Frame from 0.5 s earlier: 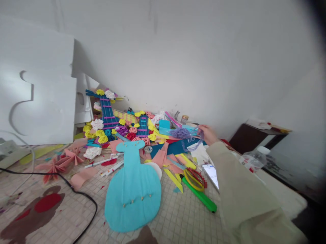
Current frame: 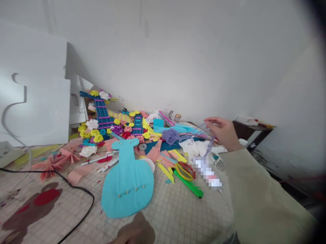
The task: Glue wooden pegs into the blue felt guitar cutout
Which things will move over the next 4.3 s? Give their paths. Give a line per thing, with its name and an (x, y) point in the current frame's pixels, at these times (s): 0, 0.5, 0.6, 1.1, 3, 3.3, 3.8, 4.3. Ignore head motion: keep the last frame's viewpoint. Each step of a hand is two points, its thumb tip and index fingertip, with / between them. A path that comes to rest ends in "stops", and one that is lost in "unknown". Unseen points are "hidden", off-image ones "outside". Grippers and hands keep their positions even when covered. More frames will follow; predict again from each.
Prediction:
purple yarn bundle: (171, 136) (179, 144) (177, 146) (176, 150) (194, 123) (192, 136) (175, 226) (141, 220)
right hand: (205, 124)/(204, 122) (202, 178)/(193, 175) outside/(170, 226) outside unknown

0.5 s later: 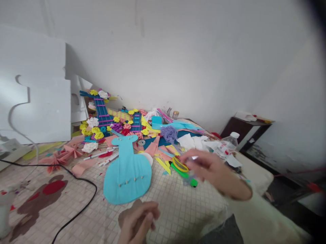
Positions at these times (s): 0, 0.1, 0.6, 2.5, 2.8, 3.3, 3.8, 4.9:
purple yarn bundle: (169, 135) (169, 138) (168, 142) (186, 117) (184, 129) (161, 195) (137, 199) (136, 205)
right hand: (189, 163)/(182, 162) (174, 221)/(161, 204) (200, 228)/(182, 223) unknown

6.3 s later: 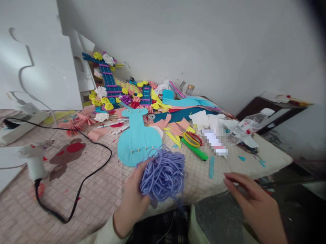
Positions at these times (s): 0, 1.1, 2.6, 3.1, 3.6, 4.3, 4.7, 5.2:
purple yarn bundle: (163, 175) (166, 182) hidden hidden (115, 178) (136, 195) stops
purple yarn strand: hidden hidden hidden hidden (286, 150) (251, 116) hidden (148, 135)
left hand: (153, 183)/(150, 161) (155, 186)/(160, 167) unknown

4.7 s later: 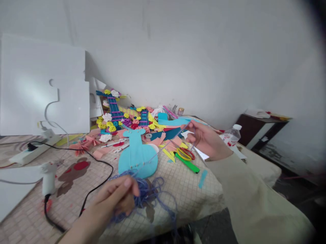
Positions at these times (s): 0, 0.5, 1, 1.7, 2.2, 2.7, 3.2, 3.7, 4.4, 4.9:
purple yarn bundle: (133, 195) (133, 195) (133, 195) (133, 195) (133, 195) (131, 182) (128, 189) (113, 192) (116, 187) (120, 192)
purple yarn strand: (163, 147) (145, 150) (143, 155) (153, 169) (189, 126) (191, 132) (193, 137) stops
right hand: (191, 122)/(192, 128) (209, 126)/(211, 127) (198, 130)/(202, 135) (158, 177)/(160, 182) (187, 116)/(188, 119) unknown

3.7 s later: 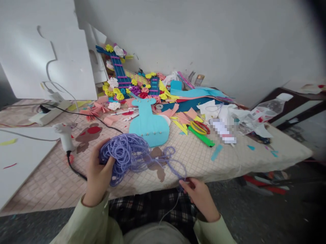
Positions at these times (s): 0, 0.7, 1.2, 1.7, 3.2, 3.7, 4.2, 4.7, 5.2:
purple yarn bundle: (125, 155) (128, 150) (133, 155) (132, 155) (125, 157) (125, 157) (125, 157) (125, 157) (125, 161)
left hand: (116, 152)/(110, 139) (116, 147)/(110, 135) (118, 157)/(120, 145) (123, 156)/(123, 144) unknown
right hand: (182, 182)/(182, 186) (156, 152)/(156, 154) (266, 115)/(264, 119) unknown

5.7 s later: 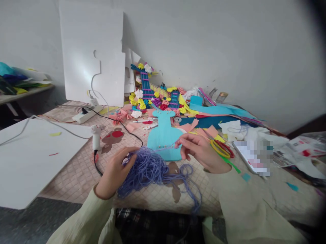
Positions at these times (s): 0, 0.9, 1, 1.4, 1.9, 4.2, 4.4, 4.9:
purple yarn bundle: (144, 170) (146, 170) (144, 170) (143, 170) (149, 173) (136, 114) (190, 130) (216, 154)
left hand: (136, 156)/(139, 150) (121, 151)/(123, 147) (115, 149)/(117, 146) (113, 150)/(113, 147) (143, 186)/(146, 183) (142, 134)/(143, 120) (194, 131)/(189, 114) (189, 150)/(188, 137)
right hand: (181, 140)/(178, 145) (230, 155)/(227, 158) (225, 160)/(222, 161) (215, 163)/(211, 165) (211, 191)/(207, 189) (231, 151)/(231, 145) (237, 161)/(238, 135) (232, 162)/(232, 148)

